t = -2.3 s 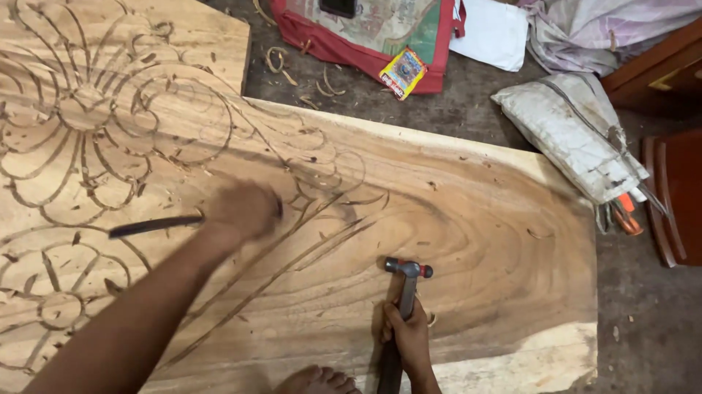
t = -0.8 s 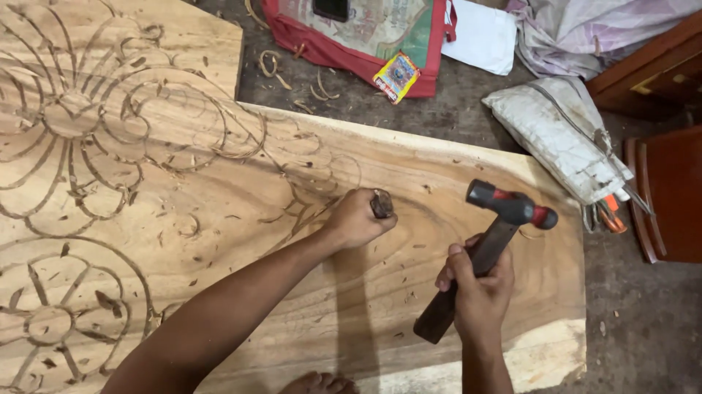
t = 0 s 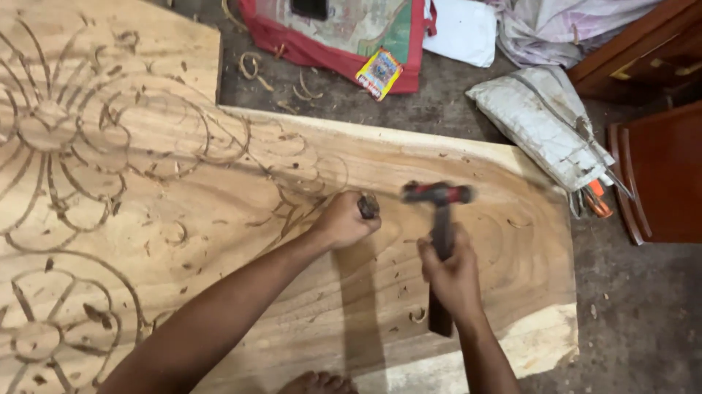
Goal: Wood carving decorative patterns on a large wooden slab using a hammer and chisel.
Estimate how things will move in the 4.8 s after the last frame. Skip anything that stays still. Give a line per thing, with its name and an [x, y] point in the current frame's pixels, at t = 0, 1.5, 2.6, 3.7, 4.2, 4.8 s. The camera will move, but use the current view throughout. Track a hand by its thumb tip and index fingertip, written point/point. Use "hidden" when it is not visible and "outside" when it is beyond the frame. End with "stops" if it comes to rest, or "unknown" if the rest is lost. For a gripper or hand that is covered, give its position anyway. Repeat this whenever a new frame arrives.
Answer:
ball-peen hammer with red-marked head: [442, 241] [437, 252] [431, 267] [487, 274] [487, 276] [579, 280]
long dark carving chisel: [360, 213] [365, 227] [352, 233] [342, 242] [338, 249] [337, 251]
left hand: [376, 221]/[368, 222] [382, 234]/[378, 230] [367, 243]/[361, 241] [358, 252]/[352, 245] [356, 256]/[349, 252] [355, 256]/[349, 253]
right hand: [413, 244]/[425, 244] [426, 244]/[435, 242] [420, 273]/[428, 259] [469, 282]/[483, 262] [468, 282]/[476, 269] [517, 265]/[531, 258]

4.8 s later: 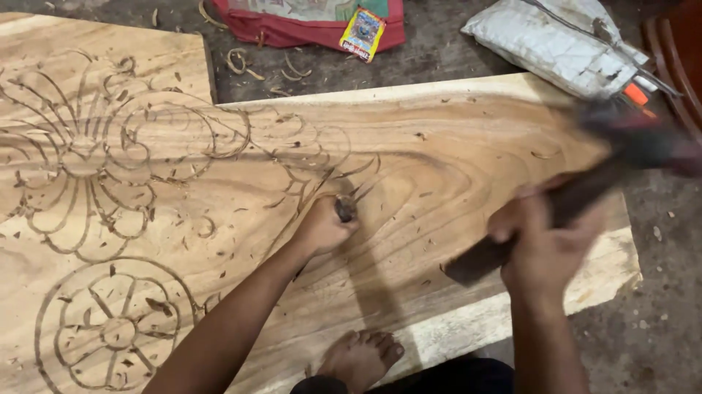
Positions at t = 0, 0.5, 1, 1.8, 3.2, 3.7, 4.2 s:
ball-peen hammer with red-marked head: [570, 199] [545, 198] [545, 209] [392, 252] [468, 244] [479, 254] [495, 252]
long dark carving chisel: [337, 219] [333, 220] [328, 228] [319, 232] [313, 247] [314, 252] [313, 256]
left hand: [355, 221]/[349, 219] [346, 224]/[345, 220] [345, 232]/[343, 229] [336, 239]/[329, 237] [331, 251]/[325, 250] [332, 256]/[326, 255] [330, 261]/[323, 261]
right hand: [502, 196]/[518, 186] [505, 193]/[522, 185] [485, 203]/[500, 192] [380, 257]/[387, 235] [469, 234]/[487, 217] [396, 257]/[408, 248] [434, 263]/[457, 248]

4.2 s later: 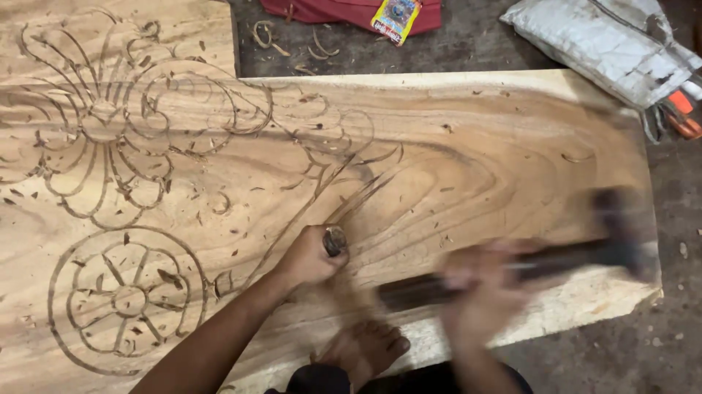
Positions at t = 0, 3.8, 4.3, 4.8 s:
long dark carving chisel: [327, 247] outside outside [241, 367]
left hand: [344, 253]/[337, 253] outside outside [289, 378]/[307, 368]

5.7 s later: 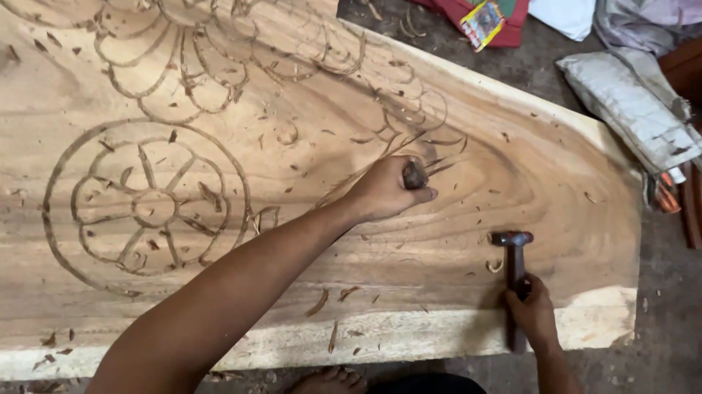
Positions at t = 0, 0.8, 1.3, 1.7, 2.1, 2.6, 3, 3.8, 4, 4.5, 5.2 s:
ball-peen hammer with red-marked head: [516, 282] [494, 242] [579, 249] [633, 269] [559, 265] [576, 269] [477, 274] [583, 284] [485, 283] [488, 287] [630, 340]
long dark carving chisel: [395, 188] [399, 198] [402, 207] [399, 209] [392, 213] [392, 217] [384, 216] [392, 222] [379, 223] [381, 230] [387, 238]
left hand: [433, 196]/[416, 189] [420, 206]/[417, 198] [418, 213]/[418, 205] [416, 218]/[411, 208] [409, 223]/[409, 211] [409, 226]/[405, 215] [400, 228]/[401, 219] [407, 232]/[411, 224] [394, 234]/[394, 228] [394, 242]/[393, 240] [400, 252]/[401, 247]
right hand: [508, 291]/[523, 274] [467, 247]/[479, 234] [538, 234]/[561, 231] [592, 243]/[609, 242] [522, 269]/[535, 256] [540, 268]/[558, 256] [453, 280]/[463, 276] [555, 275]/[545, 274] [459, 291]/[467, 273] [463, 295]/[472, 284] [609, 299]/[638, 302]

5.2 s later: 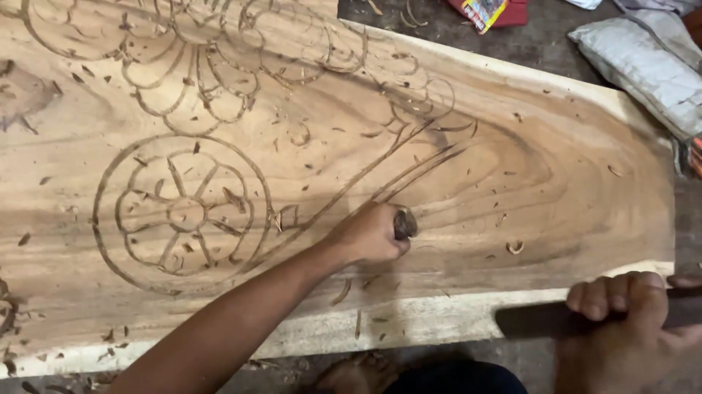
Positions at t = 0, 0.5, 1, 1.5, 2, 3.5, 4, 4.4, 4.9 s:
ball-peen hammer with red-marked head: [636, 312] [633, 311] [624, 312] [449, 310] [418, 315] [432, 284] [448, 302] [554, 321] [550, 311]
long dark carving chisel: [389, 230] [385, 227] [382, 228] [308, 234] [206, 228] [367, 239] [369, 246] [368, 245] [362, 251]
left hand: [403, 243]/[403, 237] [400, 239]/[402, 233] [393, 240]/[395, 238] [326, 241]/[321, 240] [274, 250]/[275, 252] [385, 252]/[387, 245] [379, 261]/[372, 261] [379, 258]/[377, 256] [376, 266]/[373, 260]
right hand: [611, 272]/[640, 273] [549, 323]/[562, 325] [537, 315]/[541, 314] [428, 320]/[437, 308] [399, 322]/[404, 315] [406, 295]/[415, 283] [466, 315]/[474, 309] [516, 314]/[523, 314] [517, 316]/[521, 308]

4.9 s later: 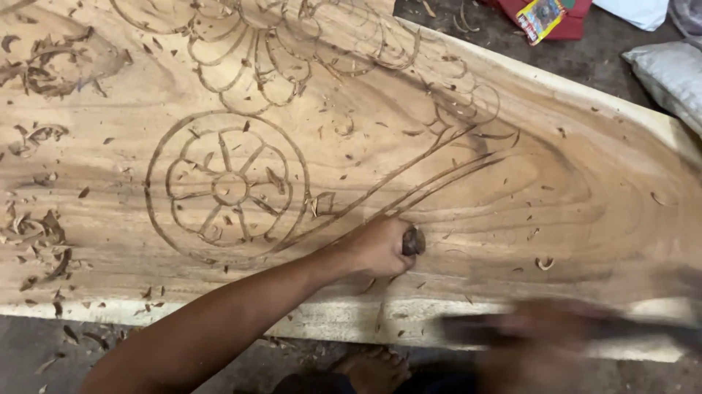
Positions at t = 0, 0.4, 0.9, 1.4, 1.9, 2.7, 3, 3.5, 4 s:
ball-peen hammer with red-marked head: [581, 331] [616, 342] [605, 346] [585, 353] [565, 352] [510, 325] [434, 314] [465, 318] [468, 284]
long dark carving chisel: [396, 245] [394, 245] [391, 250] [382, 254] [379, 257] [370, 261] [366, 266] [346, 265] [137, 228]
left hand: [408, 261]/[405, 255] [405, 259]/[409, 254] [402, 264]/[404, 257] [395, 268]/[400, 266] [387, 271]/[386, 268] [376, 280]/[372, 278] [370, 286]/[367, 281] [341, 287]/[349, 286] [224, 237]/[211, 216]
right hand: [545, 331]/[550, 323] [556, 358]/[568, 354] [444, 311]/[459, 293] [571, 338]/[579, 338] [640, 330]/[609, 349] [465, 323]/[478, 318] [406, 327]/[418, 318] [425, 324]/[438, 321] [451, 293]/[454, 285]

